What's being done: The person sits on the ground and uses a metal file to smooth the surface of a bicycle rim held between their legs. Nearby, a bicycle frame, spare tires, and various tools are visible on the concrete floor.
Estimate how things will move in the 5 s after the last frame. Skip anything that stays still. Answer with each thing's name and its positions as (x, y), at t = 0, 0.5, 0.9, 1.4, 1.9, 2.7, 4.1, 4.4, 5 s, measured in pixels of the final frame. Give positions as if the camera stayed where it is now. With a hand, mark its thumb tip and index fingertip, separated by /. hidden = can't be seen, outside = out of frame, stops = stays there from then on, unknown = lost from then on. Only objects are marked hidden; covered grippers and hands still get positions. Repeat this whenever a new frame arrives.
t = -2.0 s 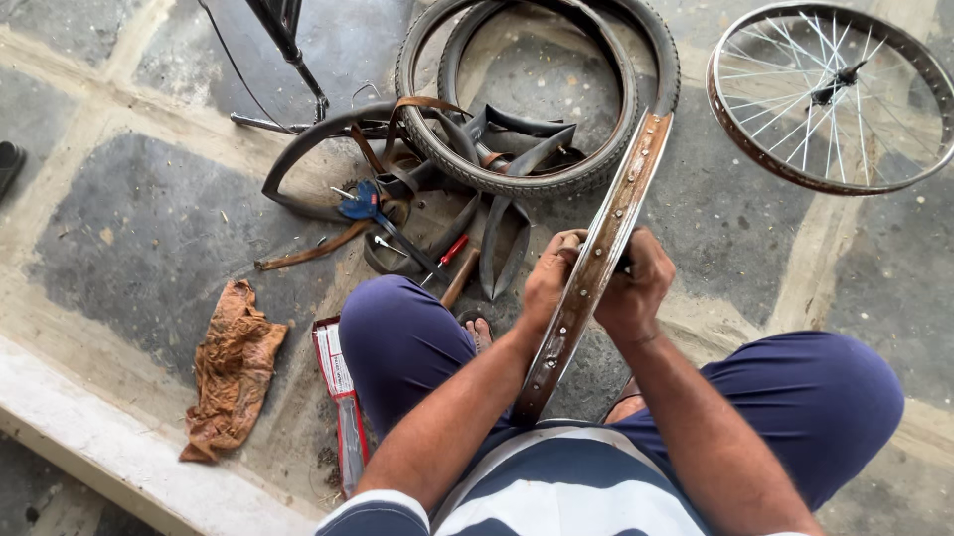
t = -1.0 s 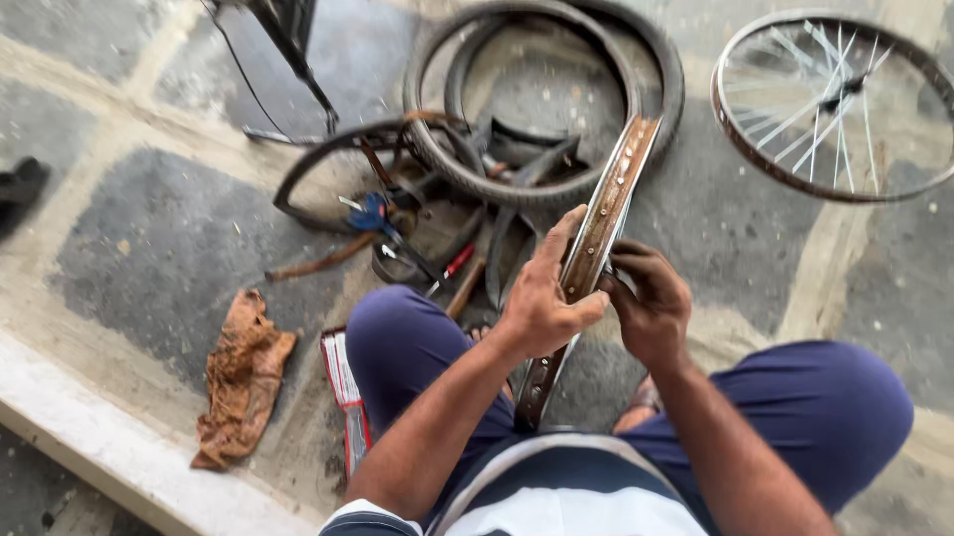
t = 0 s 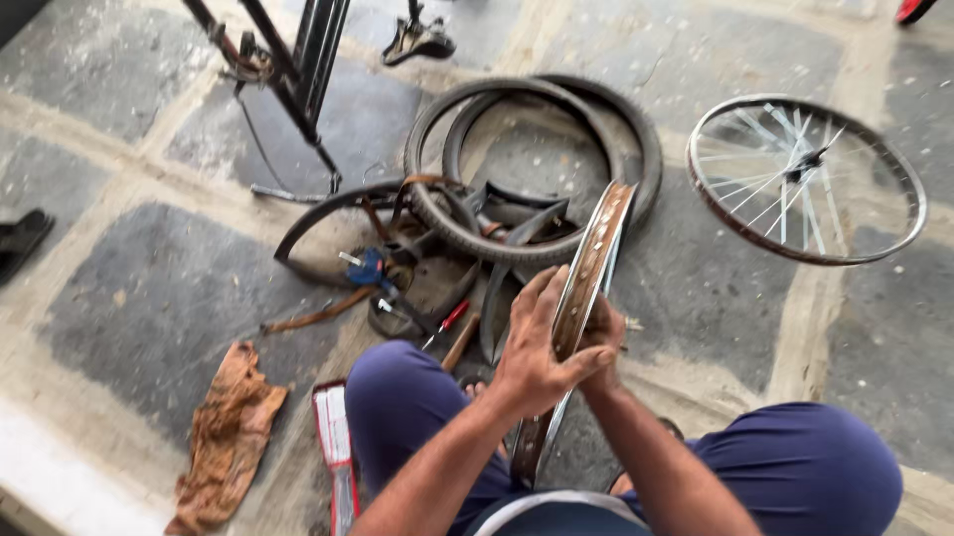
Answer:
rusty spoked bicycle wheel rim: (574, 325) (571, 323) (572, 322) (578, 324) (581, 320) (573, 338) (608, 336) (593, 345) (591, 345)
left hand: (610, 361)/(557, 269) (605, 361)/(554, 267) (607, 366)/(558, 269) (610, 361)/(566, 267) (610, 361)/(566, 269) (609, 366)/(561, 275) (587, 308)/(610, 300) (578, 317)/(597, 305) (584, 313)/(605, 317)
right hand: (568, 315)/(575, 288) (560, 320)/(586, 315) (573, 328)/(569, 301) (566, 324)/(569, 305) (576, 310)/(599, 311) (585, 342)/(598, 308) (597, 313)/(624, 295) (599, 340)/(604, 300) (599, 349)/(606, 304)

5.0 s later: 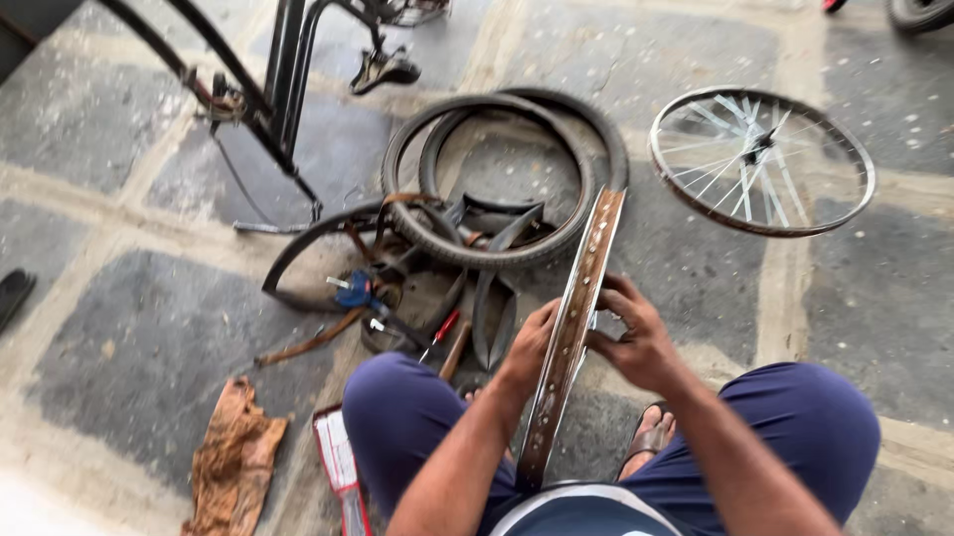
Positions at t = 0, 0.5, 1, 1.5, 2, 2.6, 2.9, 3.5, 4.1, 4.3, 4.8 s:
rusty spoked bicycle wheel rim: (572, 333) (581, 319) (581, 319) (578, 323) (579, 321) (581, 320) (575, 321) (572, 318) (555, 315) (559, 311) (549, 313)
left hand: (563, 305)/(583, 306) (563, 317)/(579, 308) (561, 291)/(579, 299) (563, 295)/(590, 316) (529, 288)/(590, 314) (558, 322)/(584, 310) (563, 306)/(587, 312) (534, 269)/(555, 260) (564, 360)/(530, 277) (569, 359)/(534, 280) (571, 363)/(525, 283)
right hand: (580, 336)/(581, 293) (568, 303)/(577, 284) (558, 310)/(574, 283) (582, 340)/(576, 288) (548, 318)/(573, 295) (595, 328)/(576, 304) (563, 328)/(556, 296) (570, 319)/(571, 300) (574, 338)/(566, 323) (576, 303)/(557, 291) (546, 328)/(550, 300)

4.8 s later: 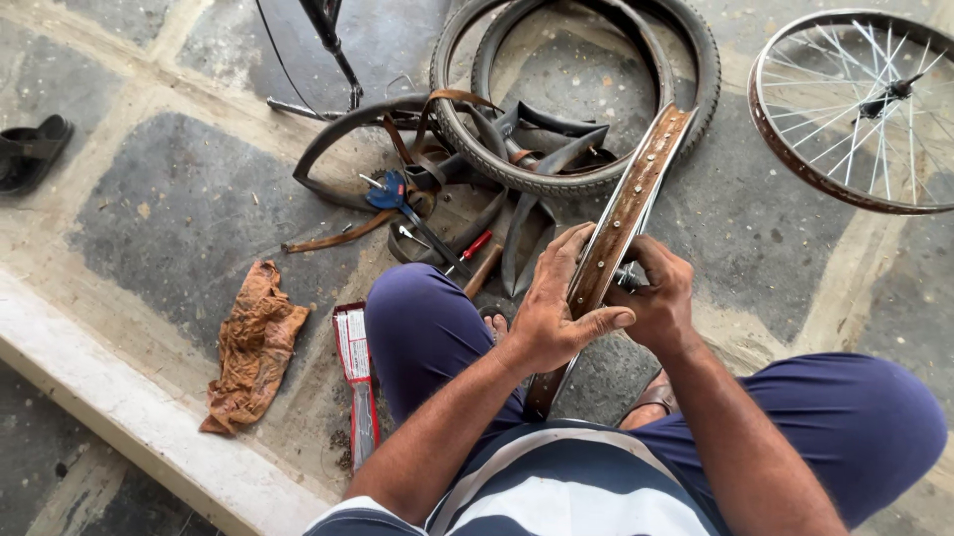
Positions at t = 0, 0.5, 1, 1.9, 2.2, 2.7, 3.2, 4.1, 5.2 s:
rusty spoked bicycle wheel rim: (605, 262) (611, 259) (615, 257) (619, 270) (622, 264) (618, 269) (623, 265) (637, 276) (628, 277)
left hand: (626, 323)/(585, 225) (633, 327)/(594, 226) (634, 321)/(594, 226) (619, 332)/(599, 231) (626, 333)/(591, 241) (602, 251)/(628, 255) (588, 269)/(616, 266) (614, 254)/(638, 281) (611, 265)/(638, 280)
right hand: (597, 278)/(608, 247) (623, 279)/(620, 264) (613, 286)/(614, 250) (635, 276)/(632, 258) (626, 283)/(625, 245) (609, 301)/(618, 248) (604, 277)/(616, 258) (623, 306)/(623, 246) (616, 293)/(614, 250)

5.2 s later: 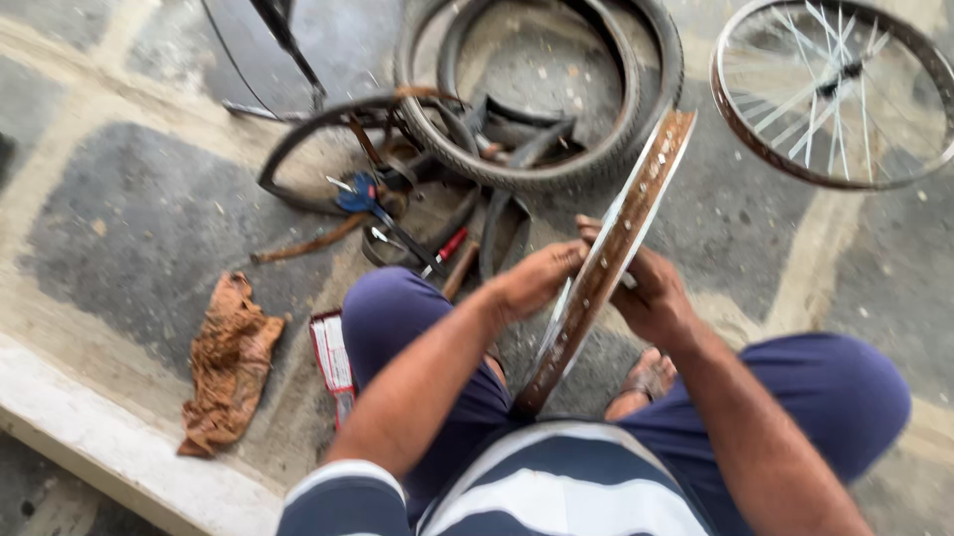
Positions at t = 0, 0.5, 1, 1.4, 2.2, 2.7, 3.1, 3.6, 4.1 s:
rusty spoked bicycle wheel rim: (608, 262) (609, 258) (608, 260) (599, 253) (594, 243) stops
left hand: (591, 251)/(617, 264) (576, 246)/(600, 246) (588, 232)/(614, 258) (538, 224)/(596, 227) (607, 318)/(568, 220) (608, 322)/(568, 226) (604, 333)/(571, 231) (615, 324)/(572, 224) (612, 325)/(571, 226)
right hand: (598, 279)/(594, 237) (590, 242)/(609, 251) (609, 279)/(602, 226) (588, 259)/(590, 233) (603, 271)/(593, 242) (577, 283)/(578, 253) (587, 285)/(580, 248) (594, 247)/(615, 260) (606, 262)/(587, 239)

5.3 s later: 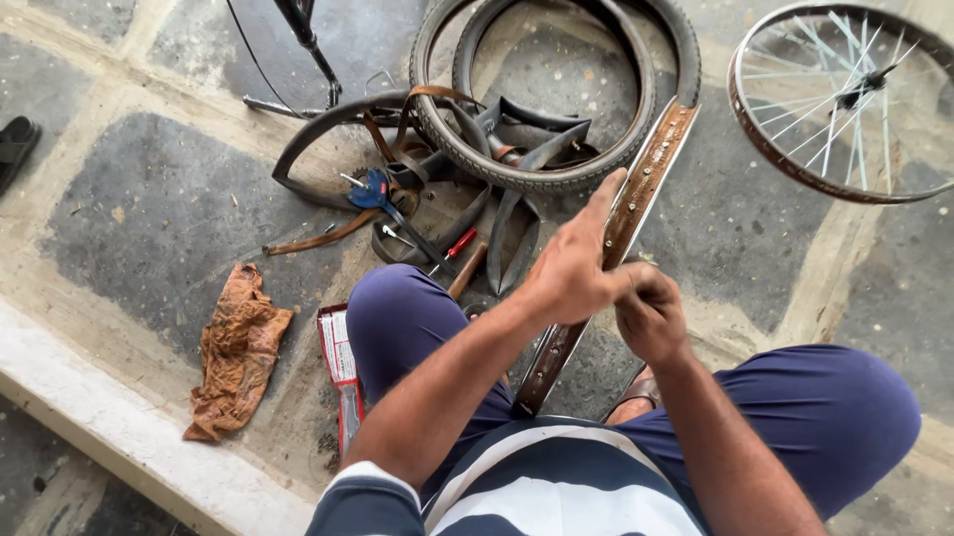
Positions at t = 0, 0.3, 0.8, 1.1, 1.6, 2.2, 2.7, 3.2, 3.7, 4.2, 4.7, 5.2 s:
rusty spoked bicycle wheel rim: (607, 259) (596, 245) (596, 238) (589, 249) (593, 241) (596, 253) (596, 257) (610, 258) (605, 245) (610, 243) (601, 255) (597, 248)
left hand: (643, 273)/(610, 166) (597, 307)/(576, 209) (618, 304)/(578, 198) (607, 296)/(573, 196) (620, 286)/(581, 191) (621, 293)/(580, 198) (615, 301)/(592, 202) (638, 307)/(603, 206) (632, 297)/(598, 192) (635, 300)/(607, 197) (641, 276)/(591, 174) (608, 267)/(592, 173)
right hand: (618, 283)/(613, 283) (635, 273)/(636, 258) (595, 240)/(607, 217) (595, 263)/(596, 221) (584, 237)/(579, 220) (594, 258)/(608, 243) (601, 253)/(604, 236) (600, 253)/(609, 228) (616, 234)/(627, 218) (641, 243)/(617, 219) (616, 272)/(605, 251) (587, 292)/(574, 283)

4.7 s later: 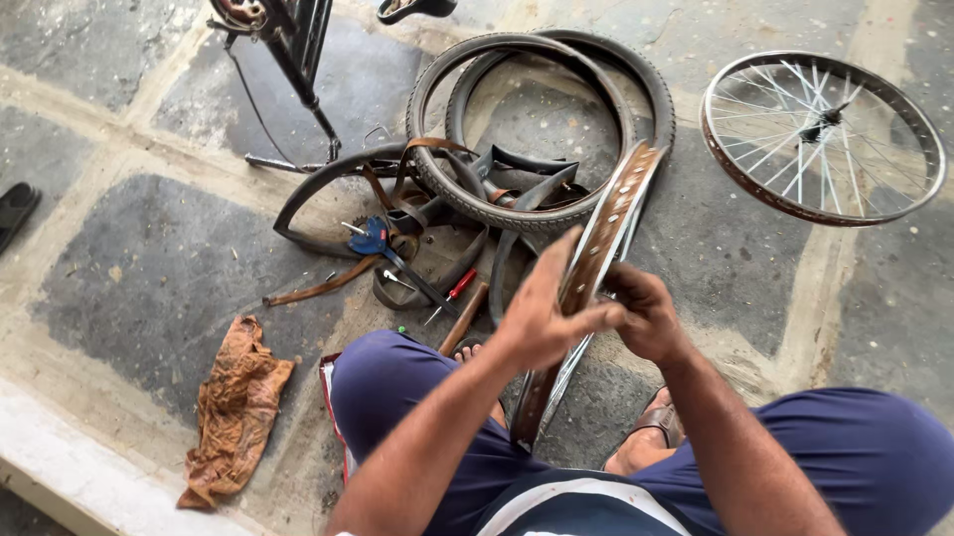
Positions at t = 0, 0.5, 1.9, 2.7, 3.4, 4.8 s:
left hand: (623, 313)/(571, 215) (592, 305)/(572, 215) (597, 341)/(568, 237) (612, 352)/(578, 257) (612, 358)/(573, 264) (612, 351)/(581, 252)
right hand: (600, 310)/(588, 289) (572, 330)/(559, 322) (578, 350)/(569, 338) (609, 310)/(591, 283) (600, 305)/(581, 288) (608, 305)/(591, 280)

